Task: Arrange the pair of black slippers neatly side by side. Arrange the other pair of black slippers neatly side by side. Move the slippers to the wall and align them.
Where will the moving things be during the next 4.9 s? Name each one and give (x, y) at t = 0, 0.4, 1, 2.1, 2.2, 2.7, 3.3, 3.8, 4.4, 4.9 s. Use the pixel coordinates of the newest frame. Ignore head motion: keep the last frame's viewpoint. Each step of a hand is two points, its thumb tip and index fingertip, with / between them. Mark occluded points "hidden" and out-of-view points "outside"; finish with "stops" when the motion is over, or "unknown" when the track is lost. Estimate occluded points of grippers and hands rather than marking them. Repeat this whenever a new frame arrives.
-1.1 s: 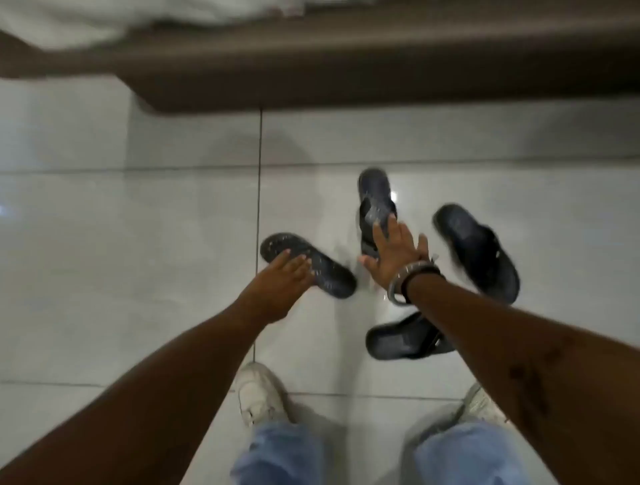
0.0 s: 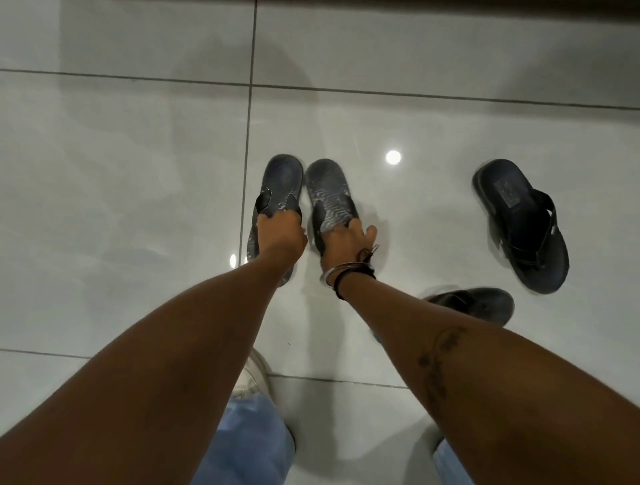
patterned black flip-flop: (276, 215) (275, 221) (275, 221) (277, 216) (275, 214) (259, 193) (223, 147) (219, 149) (219, 147) (220, 153)
patterned black flip-flop: (333, 215) (337, 224) (337, 224) (337, 224) (337, 224) (307, 199) (270, 163) (270, 158) (270, 157) (276, 156)
black flip-flop with heel logo: (450, 311) (450, 311) (464, 310) (511, 231) stops
black flip-flop with heel logo: (522, 225) (522, 225) (529, 228) (574, 243) (574, 243) (574, 243) (574, 243) (574, 243) (574, 243) (578, 247)
left hand: (297, 227)/(295, 231) (344, 230)/(332, 232) (491, 295)/(466, 298) (323, 212)/(300, 228) (320, 212)/(307, 226) (286, 186)/(281, 192) (255, 137)/(241, 149) (247, 142)/(235, 145) (248, 138)/(230, 148) (444, 181)/(417, 149)
right hand: (327, 257)/(326, 245) (405, 242)/(399, 232) (546, 260)/(534, 266) (381, 238)/(398, 201) (375, 240)/(391, 205) (369, 243)/(387, 204) (362, 251)/(384, 206) (364, 255)/(383, 207) (366, 253)/(384, 206) (539, 225)/(568, 225)

